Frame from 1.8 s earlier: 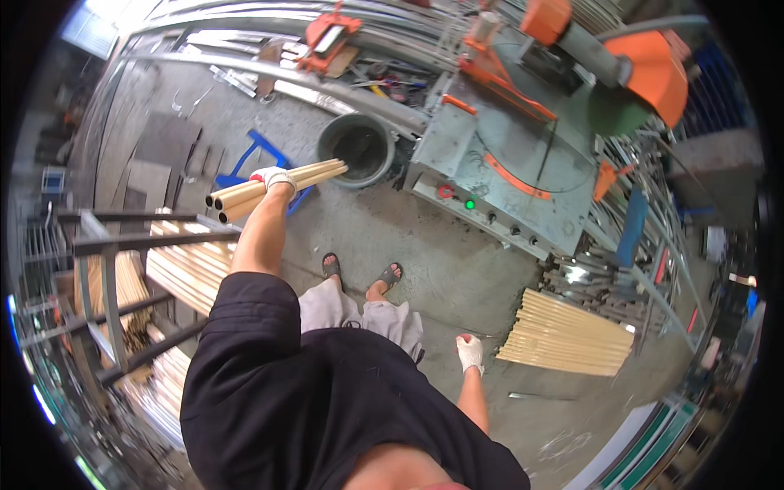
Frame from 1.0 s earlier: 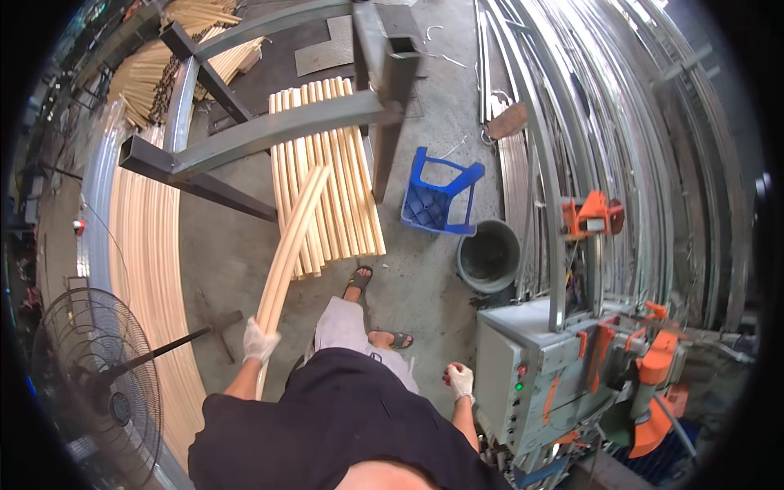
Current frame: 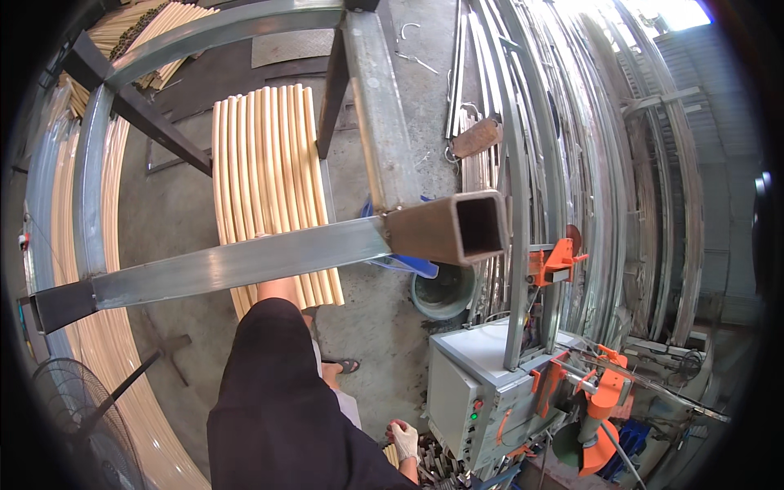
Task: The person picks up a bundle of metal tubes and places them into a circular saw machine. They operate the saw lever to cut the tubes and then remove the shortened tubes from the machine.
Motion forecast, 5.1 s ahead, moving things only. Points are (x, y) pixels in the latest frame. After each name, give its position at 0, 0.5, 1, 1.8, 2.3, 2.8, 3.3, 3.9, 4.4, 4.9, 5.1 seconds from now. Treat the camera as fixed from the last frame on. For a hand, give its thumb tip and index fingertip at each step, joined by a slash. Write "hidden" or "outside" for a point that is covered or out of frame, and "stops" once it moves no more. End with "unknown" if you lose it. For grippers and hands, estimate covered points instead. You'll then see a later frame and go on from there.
bundle of beige metal tubes: outside outside outside outside outside (350, 479) outside outside outside outside outside
left hand: (284, 239)/(268, 238) (305, 288)/(290, 289) (390, 366)/(385, 365) (446, 439)/(444, 435) (427, 456)/(424, 453) (416, 469)/(414, 468) (388, 475)/(388, 470) outside outside outside outside
right hand: (393, 424)/(391, 423) (363, 453)/(360, 452) (318, 466)/(312, 463) (343, 485)/(340, 481) (339, 458)/(341, 455) (336, 451)/(337, 448) (344, 481)/(345, 479) outside outside outside outside

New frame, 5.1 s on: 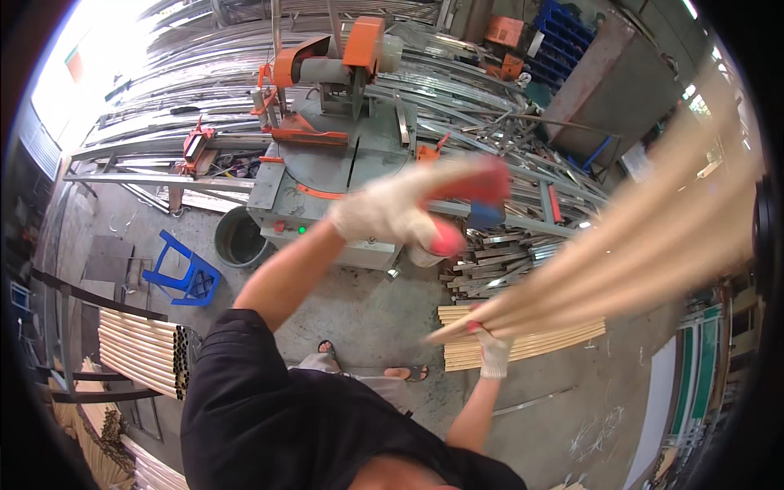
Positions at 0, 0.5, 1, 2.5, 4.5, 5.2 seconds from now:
bundle of beige metal tubes: (557, 294) (285, 219) (312, 101) (256, 141) (310, 145) (310, 145)
orange circular saw head with lever: (337, 64) (337, 64) (337, 64) (337, 64) hidden (271, 93)
left hand: (443, 241)/(482, 164) (167, 215)/(178, 200) (159, 218)/(168, 211) (242, 153)/(243, 157) (204, 305)/(207, 315) (224, 151)/(228, 131)
right hand: (469, 324)/(483, 308) (375, 310)/(370, 298) (346, 210)/(343, 210) (352, 191)/(368, 191) unknown

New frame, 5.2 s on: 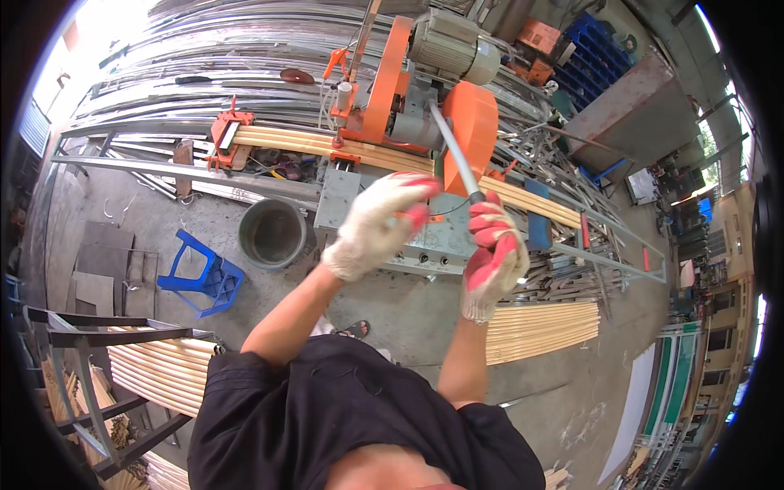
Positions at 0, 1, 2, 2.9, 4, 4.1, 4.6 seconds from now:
orange circular saw head with lever: (431, 120) (425, 125) (425, 126) (425, 128) (416, 122) (416, 119) (425, 99)
left hand: (416, 213)/(427, 187) (493, 278)/(504, 270) (485, 284)/(498, 276) (473, 294)/(487, 286) (446, 308)/(465, 298) (418, 262)/(436, 240) (302, 163)/(305, 154)
right hand: (511, 237)/(486, 225) (493, 269)/(486, 248) (484, 269)/(479, 251) (470, 278)/(471, 262) (444, 298)/(449, 284) (466, 283)/(455, 279) unknown

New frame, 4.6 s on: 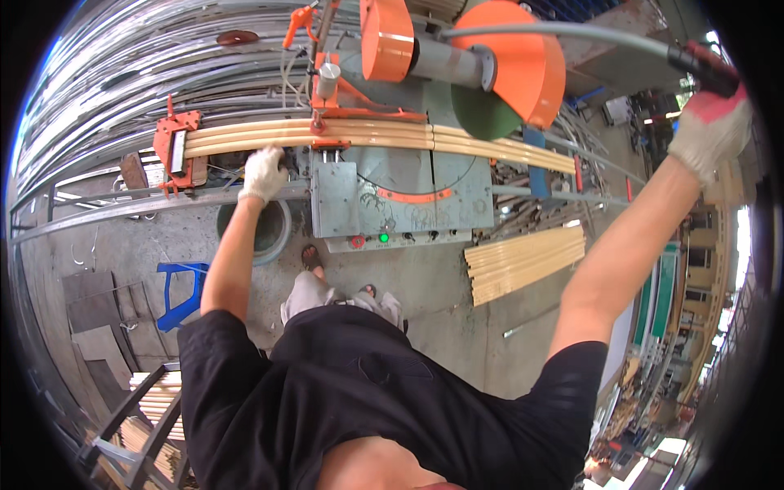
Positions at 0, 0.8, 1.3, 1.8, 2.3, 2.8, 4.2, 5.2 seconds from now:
short bundle of beige metal tubes: (306, 132) (314, 136) (310, 135) (300, 158) (233, 313) (249, 313) (181, 383) hidden
orange circular saw head with lever: (452, 87) (452, 43) stops
left hand: (279, 168)/(279, 155) (262, 155)/(273, 123) (261, 155)/(271, 124) (240, 180)/(243, 160) (235, 377)/(214, 360) (266, 329)/(259, 327) (197, 376)/(202, 387) (310, 323)/(307, 312)

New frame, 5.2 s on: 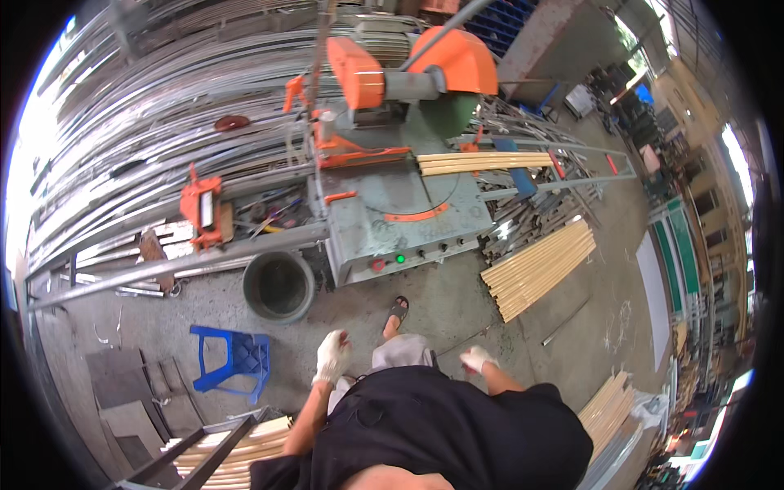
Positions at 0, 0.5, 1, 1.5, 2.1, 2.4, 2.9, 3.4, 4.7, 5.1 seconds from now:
bundle of beige metal tubes: (486, 160) (488, 159) (485, 163) (394, 182) (307, 183) (308, 186) (321, 182) (314, 188) (329, 177) (329, 177)
orange circular saw head with lever: (416, 80) (416, 80) (416, 80) (416, 80) (416, 80) (416, 80) (416, 80) (416, 80) (414, 79) (440, 116)
left hand: (350, 343)/(345, 333) (444, 177)/(444, 157) (450, 179)/(447, 165) (335, 209)/(333, 186) (259, 209)/(253, 189) (254, 209)/(253, 187) (288, 212)/(284, 174) (289, 197)/(289, 178) (297, 344)/(280, 333) (366, 287)/(355, 274)
right hand: (463, 358)/(465, 363) (477, 358)/(473, 363) (479, 347)/(475, 351) (451, 330)/(450, 333) (423, 320)/(427, 324) (423, 307)/(426, 310) (426, 264)/(434, 268) (437, 273)/(436, 270) outside (568, 178)/(557, 190)

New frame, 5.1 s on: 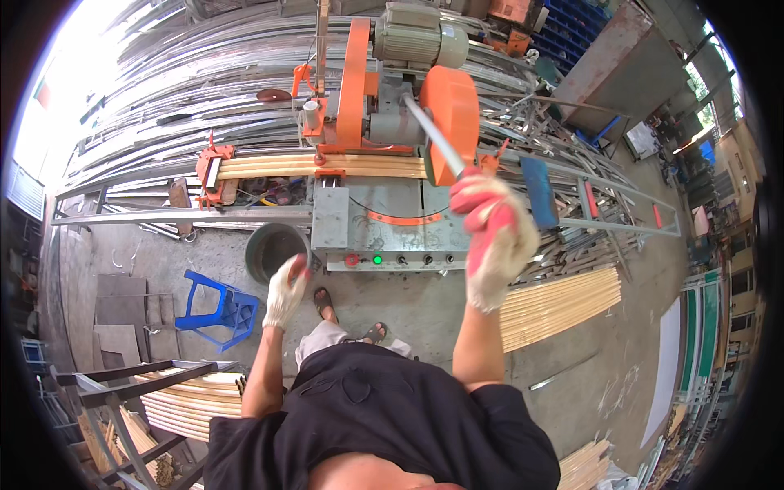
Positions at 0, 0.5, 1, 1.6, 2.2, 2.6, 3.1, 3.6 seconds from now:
orange circular saw head with lever: (408, 116) (409, 128) (410, 129) (396, 131) (383, 140) (381, 142) (379, 144) (382, 138)
left hand: (306, 277)/(302, 262) (472, 297)/(493, 261) (465, 300)/(489, 266) (465, 301)/(487, 271) (464, 305)/(485, 276) (460, 311)/(481, 282) (458, 320)/(474, 289) (450, 329)/(465, 298)
right hand: (495, 207)/(475, 221) (442, 283)/(445, 273) (438, 282)/(446, 275) (439, 286)/(447, 278) (450, 287)/(452, 274) (436, 294)/(444, 286) (431, 300)/(443, 286) (426, 309)/(431, 300)

